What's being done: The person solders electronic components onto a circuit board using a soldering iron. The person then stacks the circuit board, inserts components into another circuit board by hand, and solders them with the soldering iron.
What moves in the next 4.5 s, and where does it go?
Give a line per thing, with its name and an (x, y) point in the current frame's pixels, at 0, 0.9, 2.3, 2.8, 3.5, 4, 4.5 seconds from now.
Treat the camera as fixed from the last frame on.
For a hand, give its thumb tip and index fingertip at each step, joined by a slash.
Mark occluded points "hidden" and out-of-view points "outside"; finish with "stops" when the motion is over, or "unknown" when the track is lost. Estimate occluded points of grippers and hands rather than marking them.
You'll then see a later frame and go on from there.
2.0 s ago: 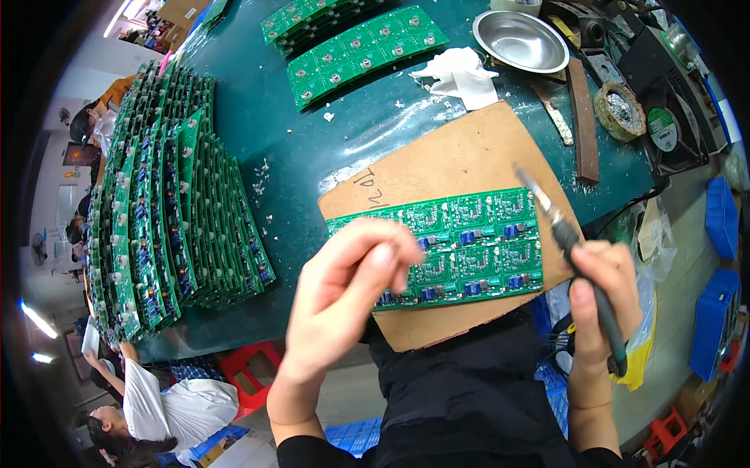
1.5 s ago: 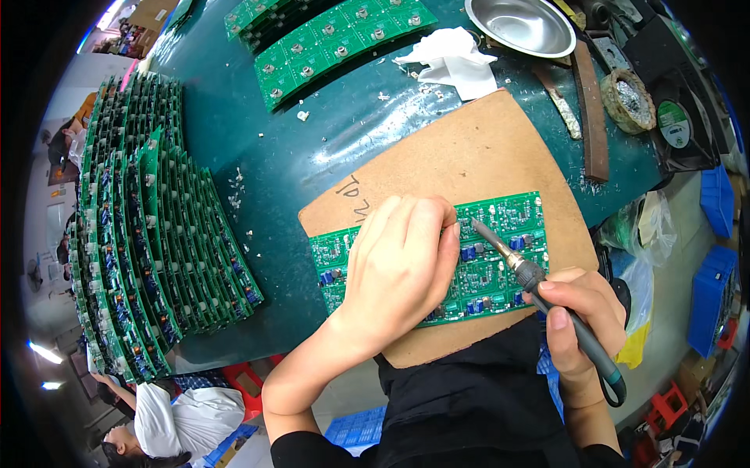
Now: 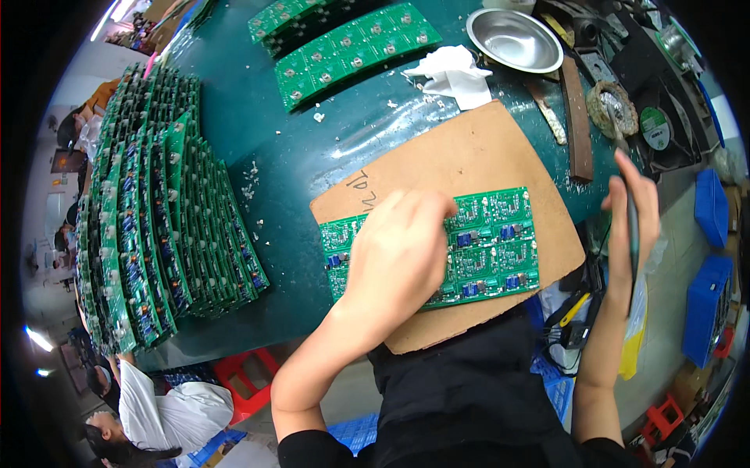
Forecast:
green circuit board panel: (431, 250) (437, 270) (496, 241) (281, 425) (123, 245) (115, 254) (115, 254)
soldering iron: (629, 199) (651, 316) (680, 255) (678, 208) (603, 208) (481, 40) (441, 16)
thin solder wire: hidden hidden (381, 285) outside hidden hidden hidden
left hand: (420, 225)/(432, 208) (335, 233)/(331, 216) (358, 259)/(346, 236) (232, 432)/(198, 443) (105, 267)/(107, 265) (279, 177)/(302, 171) (287, 80)/(290, 81)
right hand: (617, 182)/(616, 162) (557, 314)/(581, 332) (626, 251)/(638, 250) (676, 216)/(685, 184) (571, 200)/(568, 177) (466, 52)/(458, 37) (451, 26)/(432, 20)

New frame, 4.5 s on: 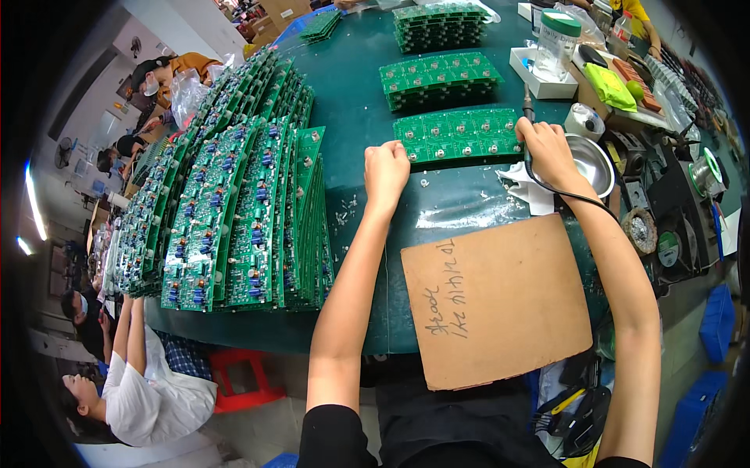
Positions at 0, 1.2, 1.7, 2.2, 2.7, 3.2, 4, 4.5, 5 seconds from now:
green circuit board panel: (458, 133) (440, 215) (464, 227) (492, 241) (522, 257) (498, 288) (497, 294) stops
soldering iron: (530, 131) (627, 304) (636, 269) (612, 256) (602, 256) (591, 256) (479, 320) (467, 318) (482, 314)
cardboard pad with pink foam backing: (497, 300) (533, 347) (498, 284) (480, 272) (535, 282) (495, 292) (491, 297) stops
thin solder wire: hidden (373, 320) hidden hidden hidden (416, 321) (400, 280) hidden hidden
left hand: (397, 141)/(396, 142) (349, 252)/(352, 237) (398, 306)/(409, 281) (384, 312)/(397, 288) (428, 268)/(435, 250) (400, 306)/(427, 294) (406, 284)/(405, 275) (421, 276)/(422, 271) (422, 280)/(418, 274)
right hand: (534, 142)/(522, 134) (646, 360)/(648, 335) (611, 251)/(627, 262) (593, 247)/(603, 243) unknown

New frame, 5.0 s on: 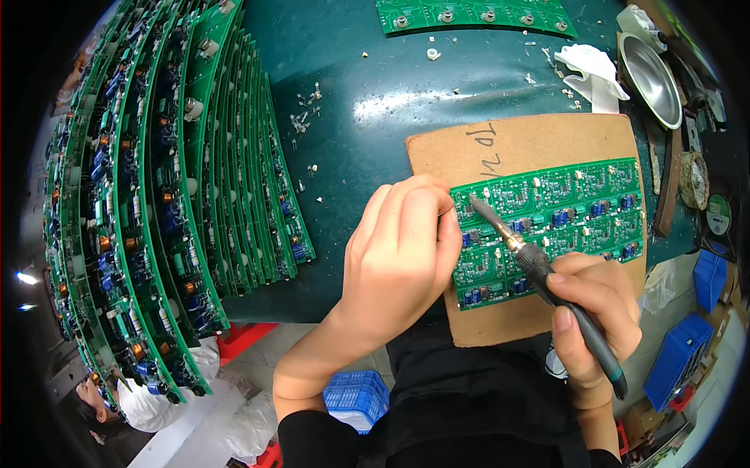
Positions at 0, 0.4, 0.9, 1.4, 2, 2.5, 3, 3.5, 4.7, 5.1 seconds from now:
soldering iron: (547, 283) (583, 276) (578, 273) (582, 267) (616, 260) (620, 255) (651, 257) (645, 250) (671, 201) hidden
thin solder wire: hidden hidden (494, 194) (516, 190) (542, 186) (555, 183) (567, 181) (578, 178) hidden hidden
left hand: (444, 211)/(441, 206) (438, 212)/(444, 201) (486, 195)/(488, 188) (489, 194)/(500, 188) (527, 187)/(534, 178) (530, 187)/(542, 180) (547, 188)/(557, 175) (567, 178)/(574, 169) (565, 178)/(579, 170) (583, 193)/(579, 172)
right hand: (553, 308)/(555, 275) (588, 308)/(590, 274) (580, 296)/(586, 265) (587, 294)/(591, 263) (620, 286)/(625, 256) (625, 282)/(628, 250) (662, 282)/(658, 257) (651, 274)/(651, 249) (689, 224)/(666, 211) unknown

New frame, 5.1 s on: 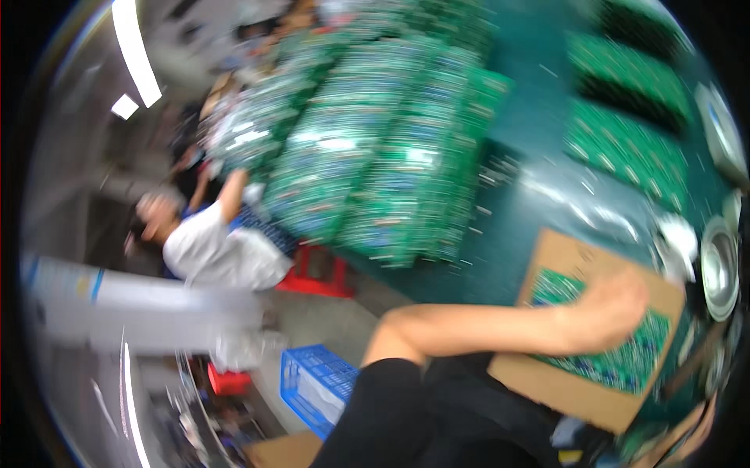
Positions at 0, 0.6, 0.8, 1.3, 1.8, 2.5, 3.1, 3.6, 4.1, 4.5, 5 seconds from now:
soldering iron: hidden hidden hidden (685, 407) (649, 390) (661, 396) (658, 384) (676, 391) (692, 355) (704, 400) (691, 366)
left hand: (623, 326)/(628, 309) (640, 278)/(644, 268) (651, 284)/(645, 278) (730, 215)/(721, 178) (622, 308)/(630, 302) (632, 315)/(639, 311) (637, 308)/(645, 304) stops

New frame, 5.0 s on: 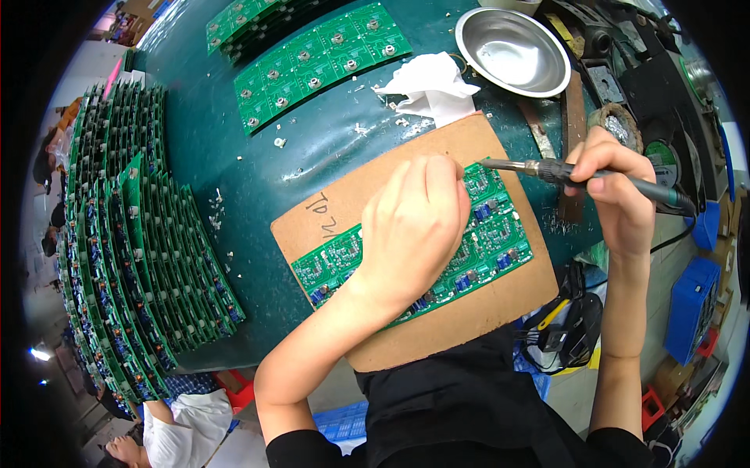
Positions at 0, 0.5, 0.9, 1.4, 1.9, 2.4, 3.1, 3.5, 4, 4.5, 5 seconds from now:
soldering iron: (584, 178) (653, 199) (613, 243) (399, 373) (403, 372) (448, 368) (450, 353) (489, 348) (477, 335) (485, 329) (529, 317)
left hand: (448, 184)/(448, 178) (454, 188)/(451, 179) (328, 277)/(322, 268) (321, 306)/(315, 307) (329, 306)/(324, 308) (324, 315)/(322, 311) (358, 291)/(355, 292) (351, 298)/(350, 294) (388, 272)/(388, 270) (390, 269)/(393, 267) (424, 259)/(428, 254)
right hand: (598, 190)/(575, 179) (644, 201)/(644, 183) (611, 271)/(618, 242) (405, 377)/(397, 365) (407, 379)/(394, 365) (449, 383)/(455, 362) (451, 365)/(444, 346) (490, 365)/(495, 342) (479, 349)/(476, 325) (490, 345)/(489, 321) (532, 333)/(532, 309)

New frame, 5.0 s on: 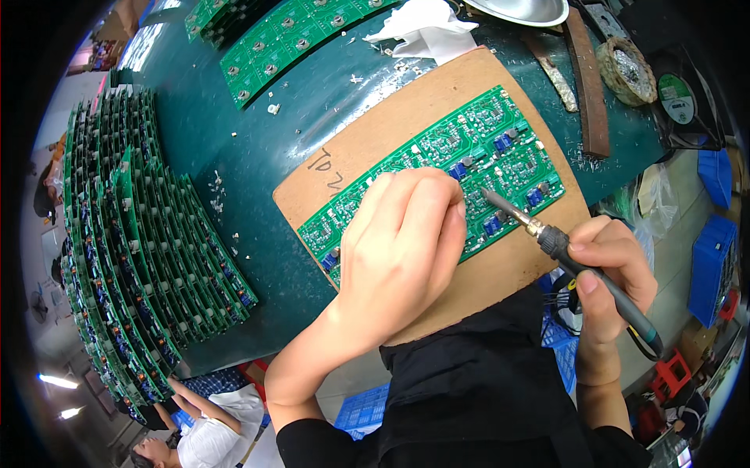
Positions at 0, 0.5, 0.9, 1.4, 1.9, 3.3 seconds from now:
green circuit board panel: (438, 197) (438, 197) (438, 197) (438, 197) (438, 197) (459, 236)
soldering iron: (574, 260) (584, 248) (615, 235) (605, 220) (612, 213) (672, 327)
left hand: (448, 204)/(452, 194) (451, 194)/(457, 192) (449, 202)/(458, 189) (492, 170)/(498, 160) (495, 164)/(503, 159) (316, 225)/(305, 219)
right hand: (579, 278)/(576, 250) (584, 269)/(579, 238) (625, 255)/(619, 226) (615, 236)/(604, 208) (625, 226)/(614, 202) (595, 354)/(623, 323)

